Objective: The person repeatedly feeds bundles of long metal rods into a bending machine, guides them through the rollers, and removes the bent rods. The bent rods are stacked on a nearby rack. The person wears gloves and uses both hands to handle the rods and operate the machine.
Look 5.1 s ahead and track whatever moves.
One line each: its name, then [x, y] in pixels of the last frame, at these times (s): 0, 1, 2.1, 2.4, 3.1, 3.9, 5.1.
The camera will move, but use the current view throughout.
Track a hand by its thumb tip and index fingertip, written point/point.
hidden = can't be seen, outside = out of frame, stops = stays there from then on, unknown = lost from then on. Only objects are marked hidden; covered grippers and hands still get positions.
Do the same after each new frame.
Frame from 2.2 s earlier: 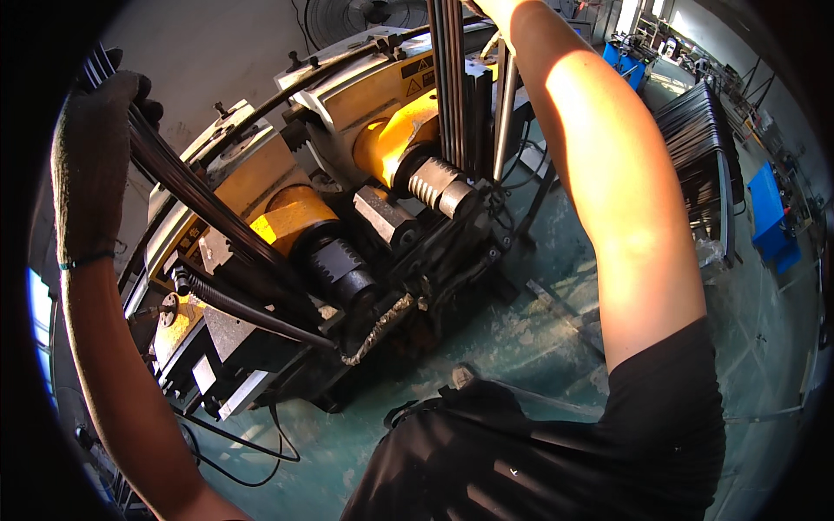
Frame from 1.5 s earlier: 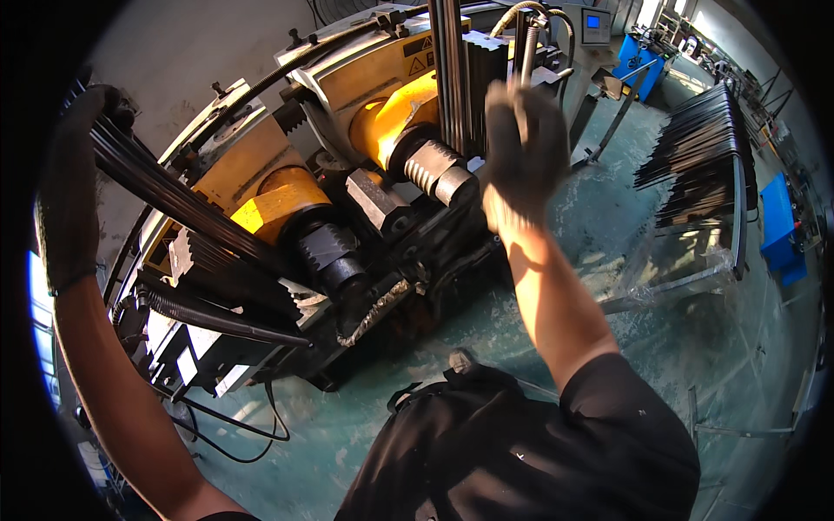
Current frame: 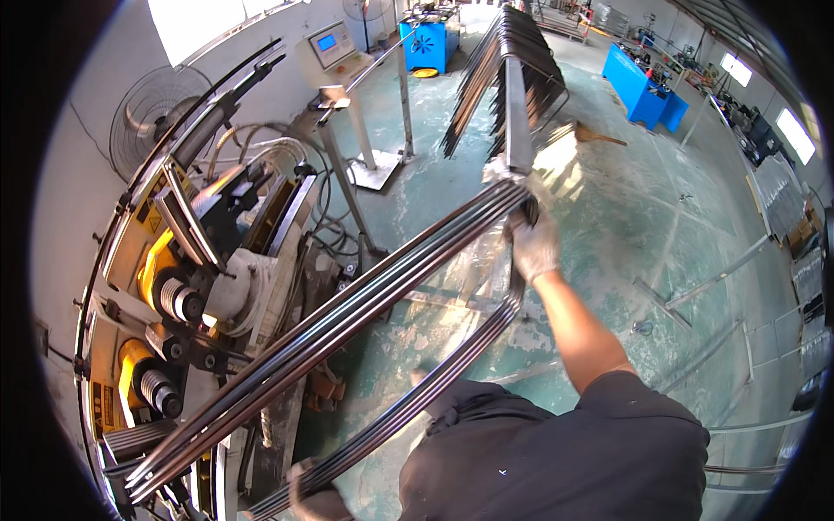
bundle of black metal rods: [516, 247] [525, 101] hidden hidden hidden hidden hidden
left hand: [288, 482]/[298, 468] [471, 405]/[458, 407] outside unknown
right hand: [511, 206]/[510, 211] [529, 99]/[530, 95] [432, 447]/[440, 445] outside outside outside outside

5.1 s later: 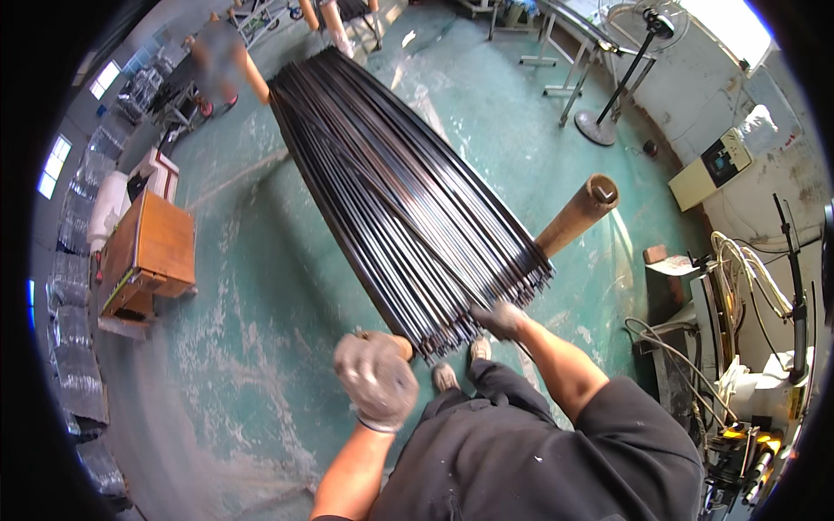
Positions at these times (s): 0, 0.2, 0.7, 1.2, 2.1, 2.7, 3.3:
bundle of black metal rods: [401, 228] [440, 259] [443, 326] [601, 396] [711, 459] [733, 469] [742, 475]
left hand: [393, 354]/[393, 345] [467, 379]/[469, 374] [472, 327]/[474, 332] [682, 417]/[672, 433] unknown
right hand: [474, 315]/[494, 328] [553, 399]/[569, 407] [595, 503]/[599, 505] [600, 465]/[602, 466] [649, 479]/[652, 485] [715, 497]/[715, 494] [742, 489]/[741, 487]

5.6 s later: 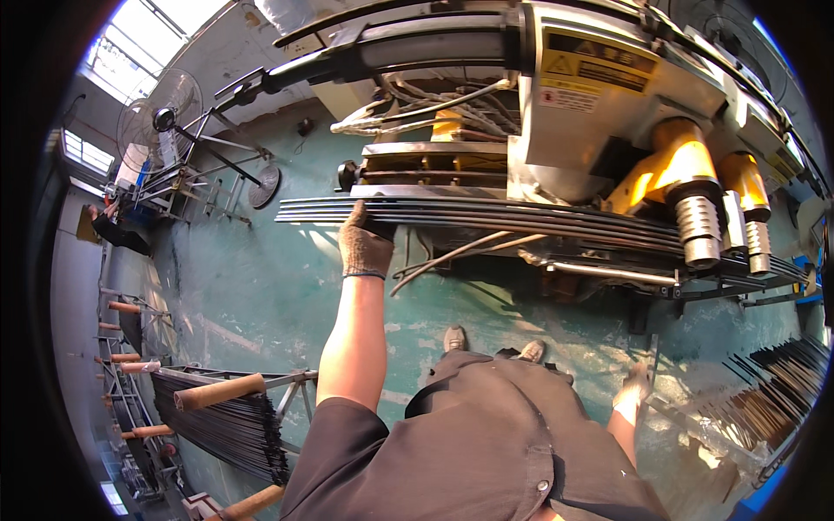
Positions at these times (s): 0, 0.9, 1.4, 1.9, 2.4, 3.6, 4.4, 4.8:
bundle of black metal rods: [612, 229] [635, 236] [665, 250] [665, 250] [665, 250] [714, 246] [667, 209] [682, 214]
left hand: [361, 198]/[376, 189] [283, 207]/[293, 203] [321, 246]/[343, 247] [469, 247]/[480, 255] [463, 258]/[476, 268] [408, 19]/[405, 23] unknown
right hand: [630, 385]/[638, 372] [587, 361]/[579, 367] [584, 351]/[577, 365] [611, 351]/[617, 344] [632, 396]/[630, 401] [808, 233]/[821, 230] unknown

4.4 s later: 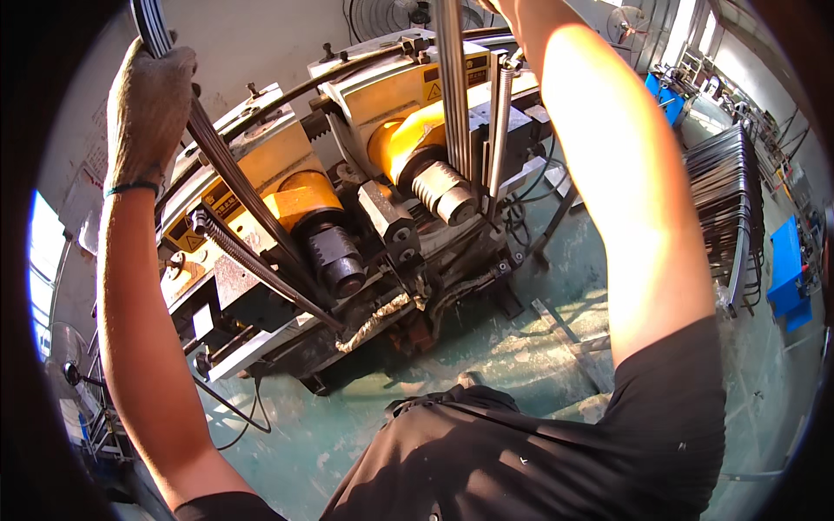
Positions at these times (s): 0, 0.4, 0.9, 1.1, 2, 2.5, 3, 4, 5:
bundle of black metal rods: [302, 267] [320, 257] [323, 258] [322, 257] [311, 245] [311, 243] [311, 244] [438, 288] [729, 332]
left hand: [216, 42]/[212, 56] [213, 51]/[205, 64] [214, 49]/[209, 61] [214, 59]/[209, 61] [216, 103]/[210, 118] [213, 115]/[217, 111] [216, 106]/[210, 106] [166, 178]/[156, 165] [550, 409]/[557, 405]
right hand: outside outside outside outside outside/[466, 14] outside/[467, 14] [503, 160]/[505, 146] [461, 252]/[456, 254] [751, 303]/[751, 302]

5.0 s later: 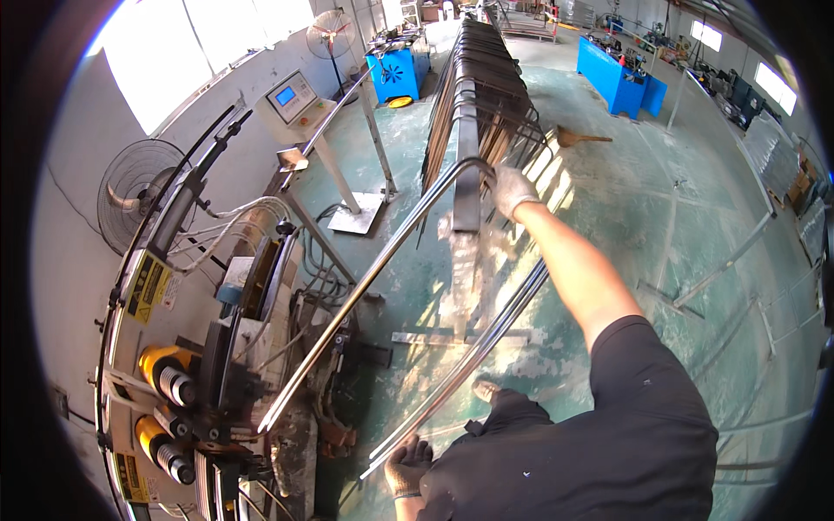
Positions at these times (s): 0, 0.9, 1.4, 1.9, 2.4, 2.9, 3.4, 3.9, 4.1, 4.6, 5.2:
left hand: [399, 450]/[403, 442] [453, 497]/[447, 498] outside unknown
right hand: [494, 178]/[498, 175] [508, 250]/[509, 240] [442, 432]/[442, 429] outside/[442, 515] outside unknown

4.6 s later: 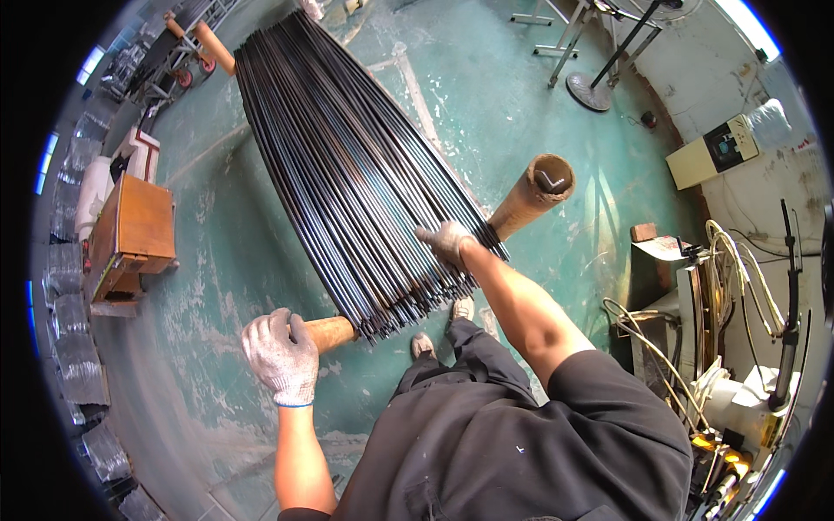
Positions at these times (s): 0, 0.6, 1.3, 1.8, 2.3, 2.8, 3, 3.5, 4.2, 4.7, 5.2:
bundle of black metal rods: [384, 150] [454, 295] [580, 476] [672, 477] [695, 487] [707, 487] [706, 491] [708, 484] [702, 481] [705, 483] [710, 462]
left hand: [291, 323]/[284, 317] [453, 292]/[467, 299] [599, 398]/[593, 404] [716, 432]/[719, 427] [744, 376]/[743, 377] [747, 385]/[743, 387] [742, 382]/[737, 385] [735, 398]/[732, 401] [739, 375]/[736, 377] [734, 414]/[731, 416] [739, 408]/[737, 402]
right hand: [416, 238]/[441, 254] [524, 488]/[539, 489] outside [657, 494]/[657, 493] [678, 513]/[678, 509] [699, 507]/[696, 503] [701, 507]/[701, 498] [706, 494]/[707, 489] [701, 487]/[701, 485] [703, 493]/[703, 488] [683, 496]/[679, 493]

